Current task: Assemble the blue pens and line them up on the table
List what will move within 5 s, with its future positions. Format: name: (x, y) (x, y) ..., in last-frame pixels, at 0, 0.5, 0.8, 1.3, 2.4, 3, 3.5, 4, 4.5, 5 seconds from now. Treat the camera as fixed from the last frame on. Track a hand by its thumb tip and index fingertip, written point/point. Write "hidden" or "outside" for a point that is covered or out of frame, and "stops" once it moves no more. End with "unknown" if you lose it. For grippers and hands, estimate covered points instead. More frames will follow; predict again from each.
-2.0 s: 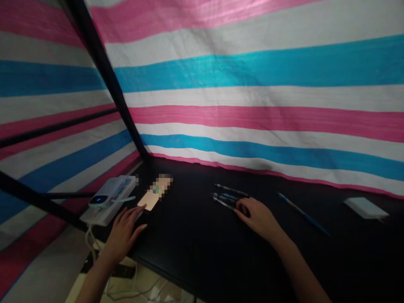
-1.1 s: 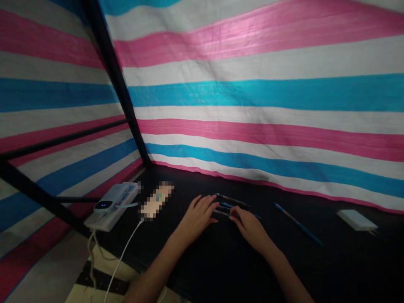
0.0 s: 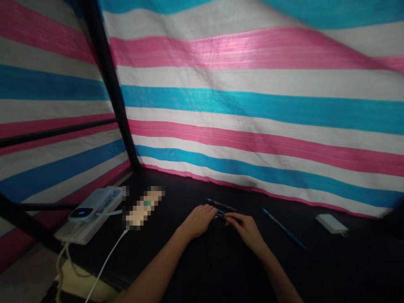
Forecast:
right hand: (227, 217)/(224, 217) (226, 221)/(222, 208) (225, 222)/(222, 206) (225, 221)/(221, 213) (227, 219)/(219, 214) (235, 216)/(228, 215) (229, 221)/(226, 217) (231, 218)/(228, 216) (233, 216)/(227, 213) (230, 218)/(228, 209)

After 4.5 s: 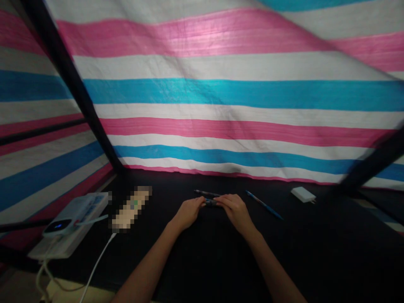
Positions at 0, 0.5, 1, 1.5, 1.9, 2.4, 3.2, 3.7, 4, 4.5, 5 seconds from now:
clear pen with dark grip: (210, 202) (212, 204) (211, 202) (211, 202) (210, 202) (212, 202) (209, 201) (218, 198) (242, 200) (251, 203) (254, 203)
left hand: (204, 205)/(206, 205) (205, 206)/(205, 204) (204, 204)/(205, 202) (205, 206)/(206, 204) (206, 206)/(206, 205) (206, 204)/(205, 203) (205, 206)/(204, 207) (204, 205)/(205, 195) (204, 205)/(205, 199) (202, 205)/(202, 203) (201, 201)/(203, 202)
right hand: (219, 202)/(213, 201) (216, 205)/(214, 197) (219, 202)/(218, 203) (215, 206)/(213, 201) (214, 204)/(214, 204) (219, 200)/(219, 206) (215, 202)/(213, 203) (225, 196)/(230, 203) (231, 193)/(236, 203) (237, 195)/(239, 202) (239, 193)/(241, 194)

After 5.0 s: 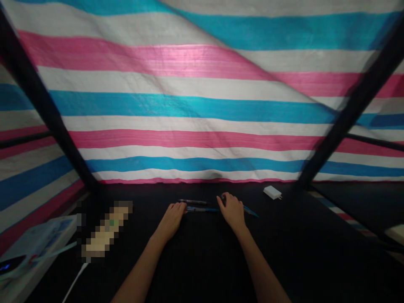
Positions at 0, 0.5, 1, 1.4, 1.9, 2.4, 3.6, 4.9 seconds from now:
right hand: (220, 198)/(222, 198) (215, 201)/(212, 197) (198, 214)/(195, 210) (198, 214)/(196, 203) (198, 218)/(195, 208) (199, 212)/(193, 210) (207, 207)/(202, 207) (203, 210)/(201, 212)

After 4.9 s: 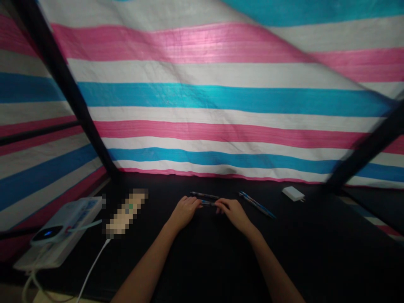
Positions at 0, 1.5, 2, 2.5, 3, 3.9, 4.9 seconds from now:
clear pen with black grip: (208, 204) (208, 205) (208, 205) (205, 204) (208, 201) (233, 203) (250, 202)
left hand: (201, 205)/(201, 205) (201, 205)/(201, 207) (203, 207)/(203, 206) (202, 208)/(204, 206) (201, 204)/(201, 193) (200, 203)/(200, 203) (197, 204)/(198, 202)
right hand: (216, 204)/(213, 206) (213, 204)/(211, 207) (213, 204)/(213, 211) (209, 208)/(205, 205) (218, 199)/(217, 193) (226, 197)/(229, 205) (249, 201)/(241, 191)

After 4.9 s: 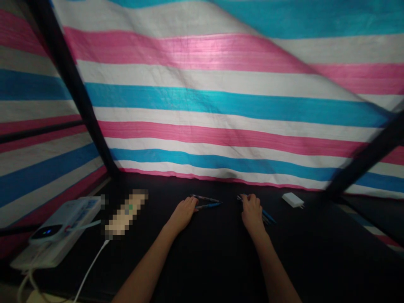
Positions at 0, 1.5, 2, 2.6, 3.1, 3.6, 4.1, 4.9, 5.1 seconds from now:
right hand: (249, 206)/(241, 196) (212, 211)/(210, 208) (213, 210)/(208, 207) (211, 211)/(207, 202) (211, 214)/(206, 205) (221, 205)/(216, 205) (216, 215)/(206, 198) (214, 209)/(213, 203) (215, 209)/(213, 208)

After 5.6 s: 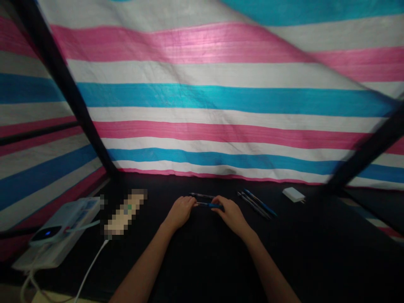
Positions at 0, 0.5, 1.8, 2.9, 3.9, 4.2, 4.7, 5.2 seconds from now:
blue pen: (209, 205) (209, 204) (220, 205) (246, 211) (249, 207) stops
black pen: (204, 195) (204, 195) (204, 195) (204, 195) (206, 196) (203, 203) (205, 206) (205, 209)
left hand: (196, 203)/(196, 206) (197, 204)/(197, 206) (199, 204)/(197, 191) (199, 205)/(198, 202) (200, 205)/(201, 197) (197, 203)/(198, 197) (201, 208)/(198, 209) (199, 209)/(198, 210)
right hand: (213, 207)/(211, 203) (212, 206)/(210, 204) (210, 204)/(220, 210) (224, 198)/(226, 205) (217, 201)/(215, 200) (211, 203)/(210, 204) (212, 203)/(212, 213) (213, 204)/(210, 214)

